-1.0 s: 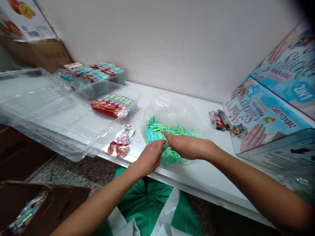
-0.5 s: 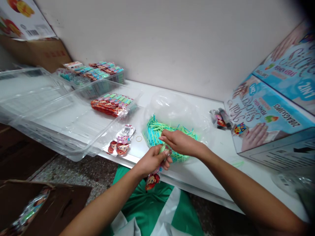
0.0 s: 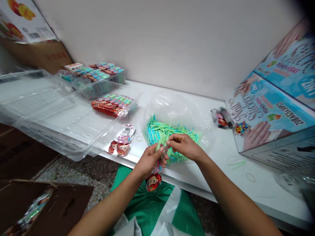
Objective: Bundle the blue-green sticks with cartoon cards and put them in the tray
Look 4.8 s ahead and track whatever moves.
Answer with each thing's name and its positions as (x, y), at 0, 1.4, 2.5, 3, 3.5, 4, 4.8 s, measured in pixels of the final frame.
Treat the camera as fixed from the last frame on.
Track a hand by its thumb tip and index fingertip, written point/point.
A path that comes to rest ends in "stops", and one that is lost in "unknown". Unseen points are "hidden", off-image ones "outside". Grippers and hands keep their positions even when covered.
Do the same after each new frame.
cartoon card packet with green sticks: (156, 172) (158, 172) (158, 173) (158, 172) (157, 174) (155, 172) (155, 149)
left hand: (166, 148)/(167, 151) (168, 149)/(168, 154) (166, 148)/(167, 154) (165, 147)/(167, 153) (165, 149)/(167, 152) (166, 150)/(167, 155) (158, 146)/(159, 136)
right hand: (167, 143)/(169, 146) (170, 142)/(169, 143) (169, 143)/(166, 143) (170, 146)/(168, 145) (168, 147)/(166, 146) (165, 135)/(164, 141) (165, 140)/(163, 141)

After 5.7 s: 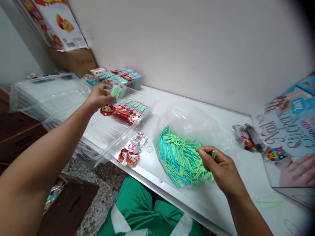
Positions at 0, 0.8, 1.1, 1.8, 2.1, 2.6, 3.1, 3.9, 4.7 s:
cartoon card packet: (135, 151) (135, 151) (136, 149) (139, 145) (159, 174) (160, 186) (159, 180) (156, 163) (169, 139)
small bunch of green sticks: hidden hidden hidden hidden hidden hidden hidden (185, 133) (189, 154)
left hand: (119, 95)/(112, 89) (118, 96)/(116, 97) (154, 142)/(150, 147) (140, 150)/(138, 150) (159, 168)/(157, 167) (170, 177)/(170, 178) (167, 178)/(165, 177) (162, 156)/(162, 156) (175, 141)/(175, 141)
right hand: (201, 153)/(198, 153) (197, 146)/(192, 146) (197, 157)/(193, 158) (205, 175)/(200, 177) (182, 169)/(178, 163) (180, 169)/(179, 172) (180, 141)/(177, 139) (186, 136)/(186, 137) (194, 150)/(185, 153)

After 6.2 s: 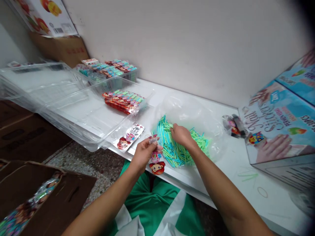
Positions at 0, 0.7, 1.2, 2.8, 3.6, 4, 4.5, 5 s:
cartoon card packet: (157, 157) (155, 154) (155, 151) (159, 152) (159, 163) (162, 169) (164, 167) (165, 167)
small bunch of green sticks: (171, 127) (171, 133) (171, 134) (170, 150) (172, 152) (169, 146) (169, 148) (169, 145)
left hand: (160, 141)/(160, 139) (162, 145)/(161, 146) (163, 145)/(161, 147) (164, 152)/(164, 152) (169, 155)/(168, 160) (176, 150)/(174, 155) (174, 145)/(175, 150) (174, 147)/(174, 152)
right hand: (171, 129)/(173, 130) (172, 136)/(173, 136) (172, 137)/(174, 136) (171, 157)/(164, 147) (171, 156)/(161, 144) (166, 135)/(169, 141) (177, 131)/(177, 129) (176, 139)/(174, 141)

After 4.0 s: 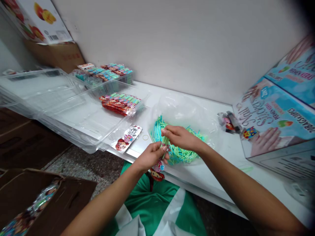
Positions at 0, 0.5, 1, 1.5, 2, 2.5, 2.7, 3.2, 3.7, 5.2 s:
cartoon card packet: (159, 167) (161, 164) (162, 165) (161, 166) (160, 166) (160, 166) (160, 167) (160, 167) (161, 167) (123, 95)
small bunch of green sticks: (165, 144) (165, 146) (165, 143) (165, 143) (165, 143) (165, 145) (165, 144) (166, 146) (166, 147) (127, 86)
left hand: (171, 147)/(170, 152) (169, 143)/(171, 148) (170, 145)/(171, 149) (170, 145)/(170, 152) (169, 146)/(170, 153) (169, 148)/(170, 154) (170, 148)/(172, 155) (170, 148)/(172, 154) (171, 148)/(173, 156) (127, 95)/(126, 90)
right hand: (161, 134)/(165, 140) (172, 129)/(172, 128) (171, 137)/(170, 139) (171, 138)/(169, 139) (171, 139)/(169, 141) (172, 140)/(172, 143) (170, 138)/(168, 139) (171, 141)/(170, 143) (171, 141)/(170, 142) (181, 118)/(181, 108)

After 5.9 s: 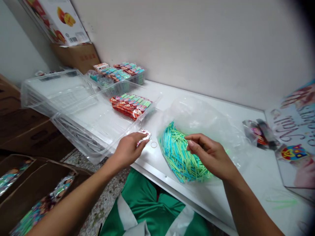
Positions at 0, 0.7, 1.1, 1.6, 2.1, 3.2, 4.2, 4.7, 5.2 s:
cartoon card packet: (143, 137) (142, 140) (165, 173) (153, 175) (154, 168) (189, 174) (178, 160) (169, 184) (170, 182)
small bunch of blue sticks: hidden hidden hidden hidden (183, 133) (201, 144) (185, 152) (186, 162) (179, 155)
left hand: (148, 139)/(148, 134) (144, 141)/(143, 142) (165, 160)/(165, 158) (159, 158)/(158, 158) (157, 151)/(155, 150) (193, 154)/(190, 148) (187, 163)/(186, 163) (192, 168)/(191, 171) (184, 158)/(182, 163)
right hand: (190, 144)/(186, 140) (190, 159)/(187, 151) (167, 168)/(168, 171) (171, 144)/(176, 148) (180, 138)/(184, 139) (204, 139)/(196, 139) (201, 165)/(183, 148) (183, 149)/(178, 145) (188, 152)/(187, 155)

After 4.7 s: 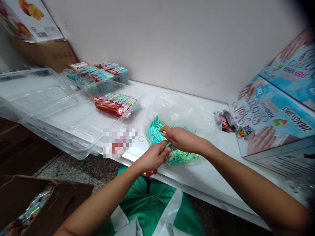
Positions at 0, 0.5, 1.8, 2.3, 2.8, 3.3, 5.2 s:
cartoon card packet: (155, 165) (156, 163) (155, 167) (155, 167) (156, 166) (155, 157) (102, 96)
small bunch of blue sticks: (167, 145) (162, 141) (162, 144) (163, 144) (164, 144) (160, 140) hidden
left hand: (172, 148)/(172, 152) (165, 142)/(165, 147) (165, 145)/(166, 150) (166, 146)/(167, 151) (165, 146)/(167, 150) (161, 140)/(162, 143) (134, 122)/(129, 129)
right hand: (164, 134)/(160, 133) (168, 136)/(168, 140) (168, 138)/(167, 141) (167, 137)/(165, 139) (171, 140)/(170, 143) (168, 138)/(167, 126) (173, 131)/(170, 129)

